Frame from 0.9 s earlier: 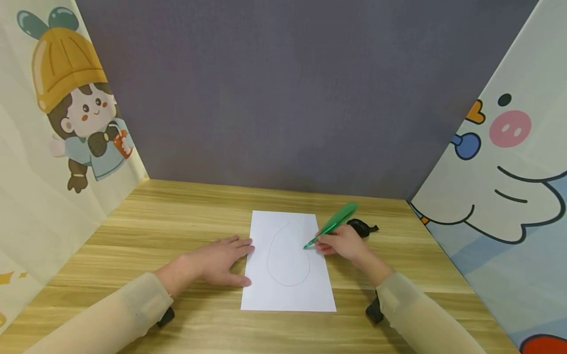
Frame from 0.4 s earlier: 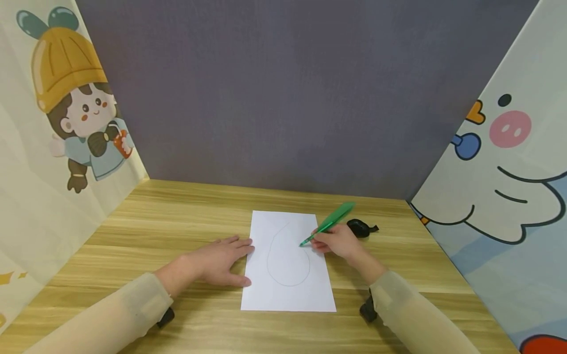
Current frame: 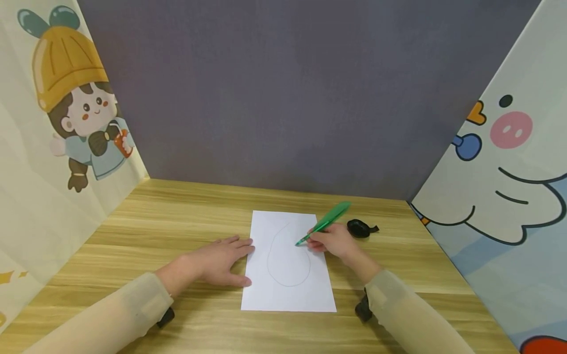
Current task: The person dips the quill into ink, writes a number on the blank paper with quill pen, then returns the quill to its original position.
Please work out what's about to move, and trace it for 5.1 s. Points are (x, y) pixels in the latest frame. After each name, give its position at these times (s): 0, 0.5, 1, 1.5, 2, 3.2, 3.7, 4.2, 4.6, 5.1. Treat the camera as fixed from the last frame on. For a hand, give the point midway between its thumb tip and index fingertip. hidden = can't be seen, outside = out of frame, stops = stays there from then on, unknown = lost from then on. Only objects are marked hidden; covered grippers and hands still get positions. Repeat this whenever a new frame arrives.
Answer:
green feather quill pen: (323, 222) (319, 222) (314, 222) (310, 223) (308, 224) (300, 227) (297, 229) (300, 225) (329, 225) (355, 228)
right hand: (313, 237) (308, 237) (303, 236) (299, 238) (297, 239) (288, 243) (285, 247) (290, 242) (316, 238) (341, 240)

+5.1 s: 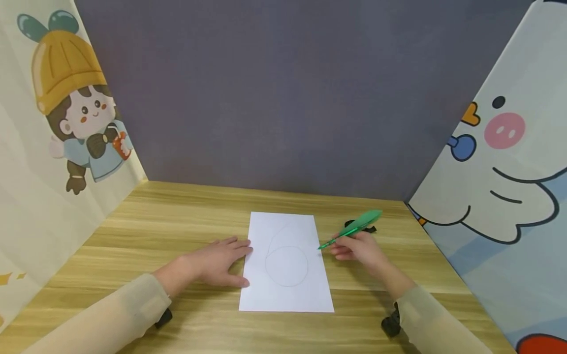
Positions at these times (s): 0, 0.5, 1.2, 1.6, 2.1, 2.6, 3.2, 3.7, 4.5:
green feather quill pen: (352, 228) (367, 230) (381, 228) (385, 227) (386, 226) (374, 243) (369, 250) (378, 249) (383, 252)
right hand: (338, 240) (353, 241) (367, 238) (370, 237) (367, 234) (362, 240) (363, 235) (380, 235) (383, 241)

